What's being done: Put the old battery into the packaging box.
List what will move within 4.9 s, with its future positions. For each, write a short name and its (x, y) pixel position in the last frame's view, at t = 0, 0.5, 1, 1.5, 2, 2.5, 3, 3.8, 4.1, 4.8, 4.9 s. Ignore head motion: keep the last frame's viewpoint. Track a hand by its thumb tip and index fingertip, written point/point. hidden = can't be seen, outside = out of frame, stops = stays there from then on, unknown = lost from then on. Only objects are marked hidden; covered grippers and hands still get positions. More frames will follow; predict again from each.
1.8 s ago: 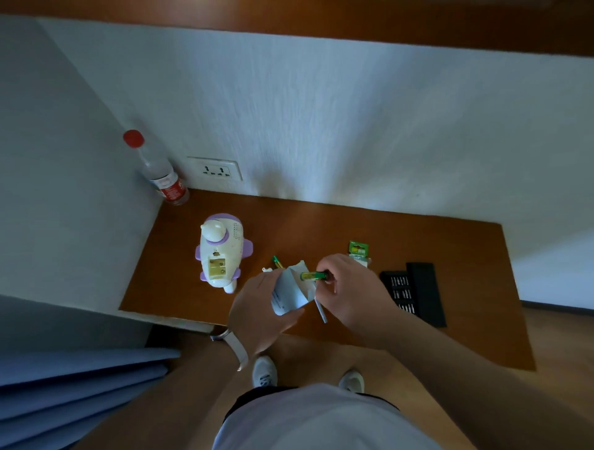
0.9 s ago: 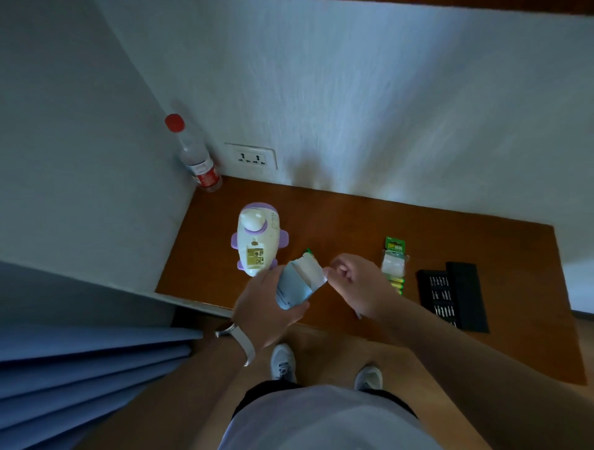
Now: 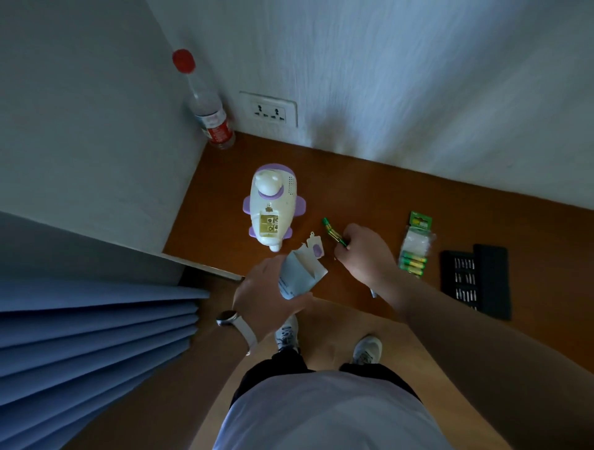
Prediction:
light blue cardboard box: (300, 272) (331, 260) (340, 262) (308, 268) (294, 278) (307, 272) (343, 267) (359, 269) (360, 269) (391, 267) (396, 267)
green and gold battery: (339, 239) (360, 252) (364, 259) hidden hidden hidden hidden hidden hidden hidden hidden
green and gold battery: (328, 225) (328, 225) (328, 225) (328, 225) (326, 228) (338, 226) (373, 260) (390, 262) (389, 265) hidden hidden
left hand: (313, 292)/(288, 254) (342, 284)/(322, 242) (358, 285)/(333, 240) (321, 288)/(297, 249) (305, 298)/(281, 259) (318, 294)/(296, 251) (356, 293)/(336, 243) (369, 295)/(354, 241) (378, 296)/(358, 240) (402, 294)/(383, 236) (409, 293)/(387, 235)
right hand: (338, 242)/(343, 241) (362, 255)/(361, 251) (364, 260)/(365, 253) (350, 233)/(351, 237) (328, 234)/(334, 237) (342, 231)/(348, 231) (376, 262)/(381, 262) (396, 265)/(401, 270) (388, 267)/(392, 270) (417, 266)/(412, 258) (420, 267)/(418, 257)

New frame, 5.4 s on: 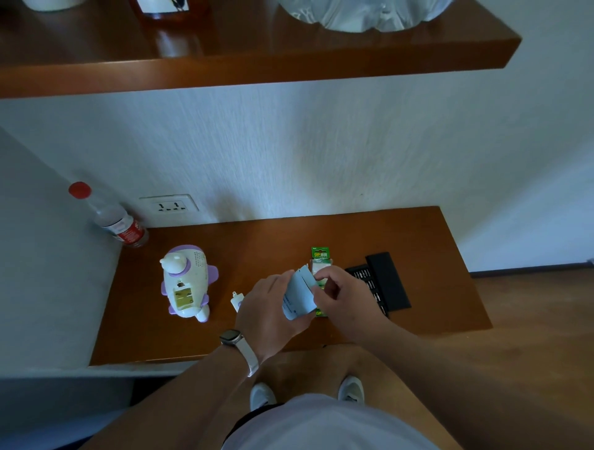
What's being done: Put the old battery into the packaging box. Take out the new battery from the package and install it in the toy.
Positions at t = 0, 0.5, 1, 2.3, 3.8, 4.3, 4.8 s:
light blue cardboard box: (300, 293) (288, 295) (266, 283) (350, 251) (367, 228) stops
left hand: (313, 311)/(290, 271) (305, 307)/(281, 279) (280, 297)/(262, 263) (326, 263)/(327, 257) (351, 238)/(343, 225) (327, 266)/(320, 253) (319, 295)/(307, 282)
right hand: (313, 286)/(312, 280) (297, 286)/(292, 266) (270, 279)/(271, 260) (387, 238)/(376, 238) (389, 234)/(393, 224) (384, 257)/(382, 249) (341, 287)/(339, 274)

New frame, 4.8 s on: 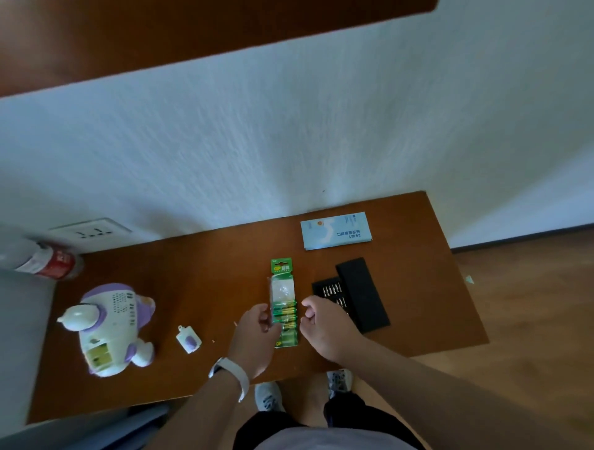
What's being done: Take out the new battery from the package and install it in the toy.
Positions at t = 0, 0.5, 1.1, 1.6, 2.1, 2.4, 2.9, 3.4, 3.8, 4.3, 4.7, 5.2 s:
green and gold battery: (284, 304) (284, 304) (284, 304) (282, 303) (283, 304) (283, 301) (284, 302) (285, 298) (285, 290) (288, 285) (287, 285) (286, 277)
green and gold battery: (284, 312) (284, 312) (284, 312) (284, 312) (281, 312) (283, 309) (284, 310) (285, 305) (286, 301) (292, 298) (290, 293) (295, 285)
right hand: (300, 314)/(300, 294) (291, 319)/(289, 291) (283, 326)/(288, 296) (291, 315)/(289, 301) (276, 315)/(285, 304) (281, 318)/(284, 300) (276, 321)/(284, 300) (275, 314)/(288, 296) (273, 316)/(288, 292) (280, 310)/(292, 288) (281, 303)/(291, 288) (285, 288)/(287, 283)

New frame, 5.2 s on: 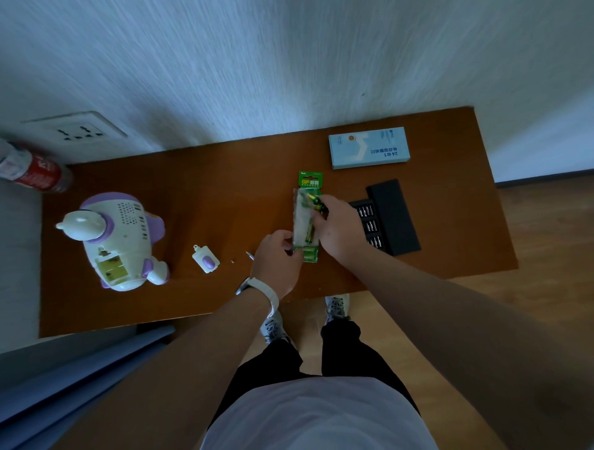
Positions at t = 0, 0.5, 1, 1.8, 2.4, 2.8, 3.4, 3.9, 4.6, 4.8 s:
green and gold battery: (311, 198) (327, 205) stops
green and gold battery: (319, 208) (336, 222) (314, 227) (167, 274) (129, 278) (122, 263) (117, 258) (115, 259) (123, 257) (114, 262)
green and gold battery: hidden (296, 246) (306, 225) (113, 290) (74, 297) (78, 282) (81, 275) (70, 273) (65, 282) (71, 282)
left hand: (297, 245)/(292, 232) (309, 238)/(303, 216) (301, 236)/(306, 223) (131, 292)/(116, 288) (92, 299)/(80, 296) (92, 288)/(82, 279) (94, 281)/(79, 273) (88, 277)/(68, 270) (70, 285)/(66, 263) (77, 286)/(71, 272)
right hand: (312, 208)/(313, 204) (337, 223)/(332, 219) (304, 237)/(306, 225) (158, 282)/(152, 279) (122, 286)/(115, 280) (116, 275)/(116, 261) (115, 267)/(112, 252) (110, 268)/(106, 255) (114, 269)/(117, 252) (109, 275)/(111, 255)

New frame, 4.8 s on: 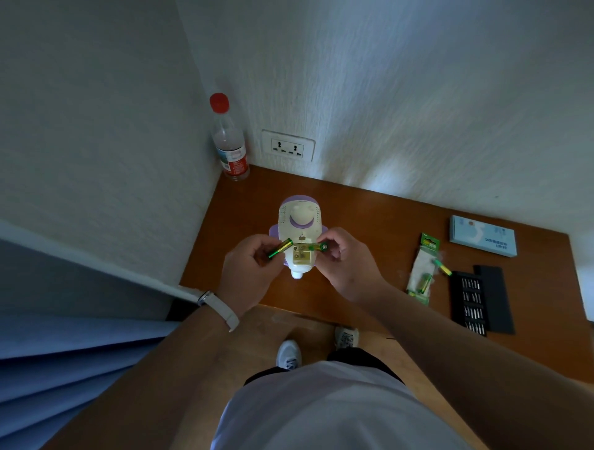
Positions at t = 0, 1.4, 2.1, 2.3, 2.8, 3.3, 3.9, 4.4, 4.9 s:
green and gold battery: (443, 267) (443, 267) (443, 267) (443, 267) (443, 267) (443, 267) (443, 267) (445, 268) (466, 278)
green and gold battery: (279, 249) (298, 247) stops
left hand: (281, 254)/(279, 242) (296, 251)/(298, 238) (307, 273)/(302, 258) (330, 284)/(329, 266) (414, 301)/(406, 279) (445, 303)/(440, 287) (434, 278)/(423, 271) (424, 278)/(417, 277) (428, 281)/(416, 275)
right hand: (311, 254)/(316, 241) (306, 255)/(304, 242) (335, 263)/(334, 254) (352, 275)/(350, 263) (440, 303)/(437, 285) (480, 302)/(476, 293) (448, 279)/(449, 272) (449, 276)/(453, 273) (464, 282)/(467, 278)

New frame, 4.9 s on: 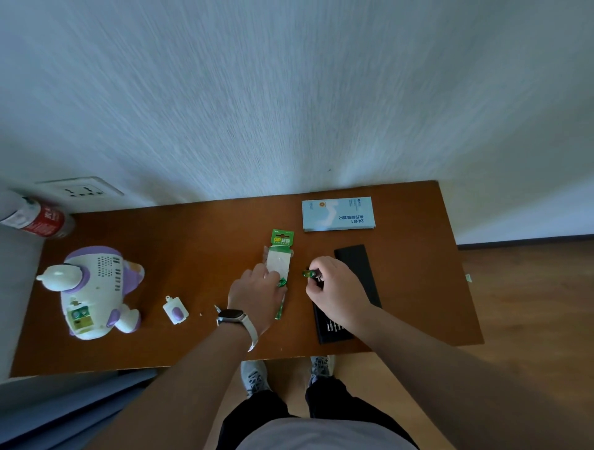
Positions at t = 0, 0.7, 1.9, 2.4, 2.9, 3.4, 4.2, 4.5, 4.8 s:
green and gold battery: (312, 274) (289, 275) (109, 327) (77, 344) (81, 331) (90, 331) (88, 325) stops
green and gold battery: (282, 283) (257, 279) (84, 347) (42, 357) (49, 349) (52, 341) (59, 333) (65, 332) (74, 326)
left hand: (285, 285)/(274, 281) (261, 281)/(258, 277) (91, 356)/(79, 346) (49, 359)/(48, 346) (53, 353)/(51, 336) (55, 348)/(52, 331) (60, 340)/(58, 325) (66, 338)/(66, 323) (76, 332)/(74, 315)
right hand: (310, 279)/(312, 274) (283, 280)/(288, 269) (104, 339)/(107, 330) (68, 355)/(72, 343) (67, 343)/(81, 328) (68, 340)/(83, 322) (76, 339)/(82, 317) stops

